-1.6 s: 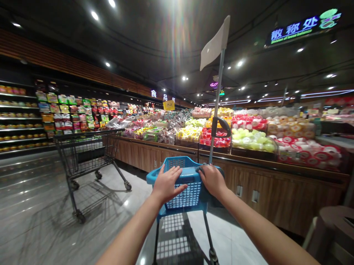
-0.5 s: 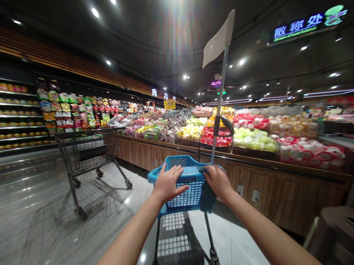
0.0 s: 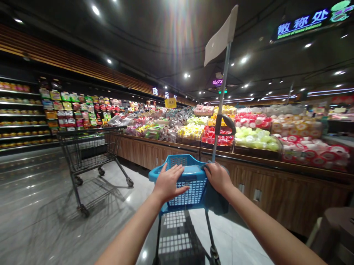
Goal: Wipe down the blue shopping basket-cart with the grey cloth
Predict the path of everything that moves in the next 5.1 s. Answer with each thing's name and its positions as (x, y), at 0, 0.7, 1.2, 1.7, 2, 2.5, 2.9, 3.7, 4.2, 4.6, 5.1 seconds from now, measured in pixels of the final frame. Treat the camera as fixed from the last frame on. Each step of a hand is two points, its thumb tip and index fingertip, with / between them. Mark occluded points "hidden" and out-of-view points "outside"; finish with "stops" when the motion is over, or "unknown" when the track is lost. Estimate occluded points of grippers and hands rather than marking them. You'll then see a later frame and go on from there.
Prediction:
grey cloth: (217, 197) (212, 193) (221, 197) (209, 194) (220, 197) (211, 197) (217, 196) (202, 198) (213, 199) (190, 202) (211, 206)
left hand: (190, 188)/(186, 169) (190, 189)/(187, 169) (190, 189)/(187, 169) (191, 190)/(187, 169) (191, 190)/(187, 169) (190, 189)/(186, 169) (187, 190)/(185, 169) (182, 193)/(180, 168) (177, 190)/(174, 168) (178, 192)/(175, 170) (191, 201)/(184, 173)
right hand: (206, 167)/(206, 169) (204, 168)/(202, 167) (216, 169)/(214, 167) (203, 170)/(201, 168) (215, 170)/(212, 167) (203, 173)/(200, 167) (213, 171)/(210, 169) (198, 173)/(195, 168) (208, 170)/(205, 165) (181, 173)/(179, 169) (199, 171)/(195, 167)

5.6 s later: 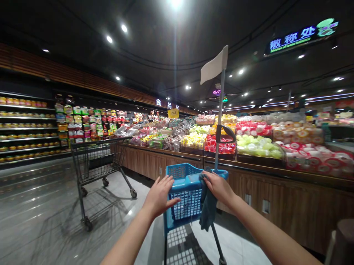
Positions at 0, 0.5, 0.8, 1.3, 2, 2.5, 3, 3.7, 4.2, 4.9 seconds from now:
blue shopping basket-cart with white flag: (188, 197) (186, 195) (186, 196) (182, 201) (178, 204) (177, 198) (175, 188) (176, 182) (171, 187) (166, 192)
grey cloth: (208, 207) (208, 203) (208, 203) (216, 200) (216, 201) (214, 203) (209, 193) (213, 189) (211, 188) (216, 189)
left hand: (180, 199)/(176, 181) (184, 196)/(179, 182) (187, 201)/(183, 185) (185, 210)/(181, 184) (190, 202)/(186, 189) (187, 190)/(187, 179) (188, 190)/(189, 182) (190, 188)/(188, 178) (188, 188)/(187, 179) (189, 192)/(189, 183)
right hand: (204, 178)/(200, 173) (198, 176)/(194, 172) (197, 175)/(194, 173) (203, 173)/(200, 173) (204, 170)/(201, 171) (202, 175)/(197, 173) (198, 176)/(194, 171) (202, 170)/(197, 167) (199, 173)/(194, 169) (199, 167)/(194, 167)

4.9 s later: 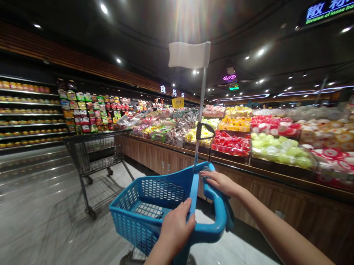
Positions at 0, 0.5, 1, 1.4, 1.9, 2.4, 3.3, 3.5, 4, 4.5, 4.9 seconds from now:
blue shopping basket-cart with white flag: (163, 211) (165, 208) (163, 209) (164, 209) (161, 214) (158, 220) (159, 223) stops
grey cloth: (227, 211) (230, 219) (227, 216) (231, 247) (239, 238) (243, 247) (236, 231) (236, 233) (225, 231) (230, 219) (227, 223)
left hand: (193, 215)/(193, 199) (194, 216)/(198, 208) (193, 215)/(193, 200) (194, 214)/(193, 201) (191, 219)/(188, 204) (184, 224)/(180, 213) (192, 223)/(189, 207) (193, 221)/(190, 206) (201, 223)/(196, 205) (201, 224)/(194, 205) (200, 227)/(194, 207)
right hand: (206, 179)/(200, 176) (207, 180)/(201, 175) (207, 185)/(200, 178) (214, 217)/(203, 205) (223, 197)/(213, 191) (218, 204)/(212, 197) (217, 202)/(211, 191) (221, 212)/(211, 195) (208, 207)/(202, 199) (219, 193)/(215, 189) (217, 196)/(213, 192)

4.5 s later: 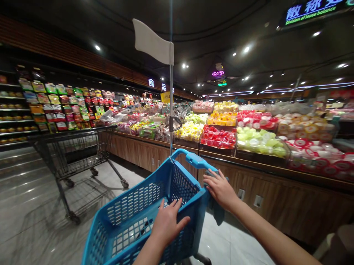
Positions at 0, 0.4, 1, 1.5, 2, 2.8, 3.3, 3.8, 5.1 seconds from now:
blue shopping basket-cart with white flag: (149, 219) (150, 219) (151, 217) (152, 219) (154, 212) (157, 212) (157, 210) hidden (157, 208)
grey cloth: (217, 209) (214, 213) (209, 214) (220, 205) (211, 206) (212, 203) (208, 204) (210, 193) (211, 198)
left hand: (190, 217)/(183, 199) (189, 220)/(183, 202) (189, 220)/(184, 202) (193, 225)/(188, 208) (189, 215)/(184, 204) (183, 222)/(179, 196) (185, 222)/(183, 195) unknown
right hand: (208, 185)/(203, 182) (205, 189)/(201, 185) (199, 198)/(193, 191) (212, 178)/(209, 178) (202, 181)/(202, 181) (204, 175)/(204, 175) (200, 183)/(196, 179) (201, 176)/(198, 173) (207, 174)/(203, 172)

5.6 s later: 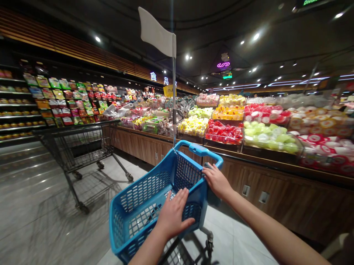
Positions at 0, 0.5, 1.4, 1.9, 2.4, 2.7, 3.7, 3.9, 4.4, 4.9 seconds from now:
blue shopping basket-cart with white flag: (163, 202) (163, 203) (166, 200) (168, 199) (170, 198) (176, 193) (180, 191) stops
grey cloth: (212, 194) (213, 201) (209, 199) (208, 203) (206, 210) (213, 201) (216, 187) (208, 203) (215, 196) (209, 204)
left hand: (194, 222)/(189, 191) (193, 224)/(189, 192) (193, 222)/(188, 192) (200, 221)/(192, 191) (183, 232)/(181, 199) (178, 241)/(176, 208) (188, 238)/(185, 207) (188, 237)/(186, 207) (190, 242)/(192, 211) (194, 241)/(193, 210)
right hand: (205, 176)/(201, 173) (208, 174)/(204, 171) (206, 175)/(202, 173) (200, 182)/(196, 180) (200, 184)/(196, 181) (205, 178)/(201, 176) (209, 172)/(206, 170) (202, 184)/(199, 182) (208, 173)/(207, 173) (203, 184)/(200, 183)

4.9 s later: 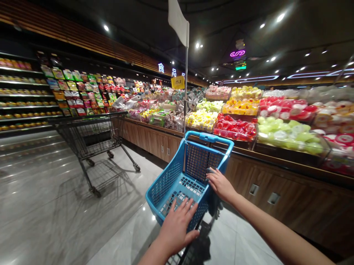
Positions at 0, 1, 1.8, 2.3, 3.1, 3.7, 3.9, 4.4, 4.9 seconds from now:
blue shopping basket-cart with white flag: (187, 185) (187, 187) (189, 188) (189, 190) (190, 190) (189, 192) (190, 193) stops
grey cloth: (214, 201) (211, 208) (223, 189) (220, 208) (222, 202) (221, 208) (219, 218) (225, 213) (219, 232)
left hand: (198, 236)/(198, 205) (202, 244)/(200, 207) (209, 256)/(203, 211) (215, 264)/(204, 213) outside/(208, 215) (203, 256)/(197, 215) (202, 256)/(196, 215) outside/(199, 219) (205, 260)/(196, 216)
right hand: (209, 181)/(206, 179) (207, 185)/(203, 184) (216, 172)/(213, 171) (214, 182)/(211, 181) (216, 180)/(212, 178) (215, 190)/(210, 188) (213, 199)/(208, 196) (219, 186)/(215, 185) (214, 208)/(207, 203)

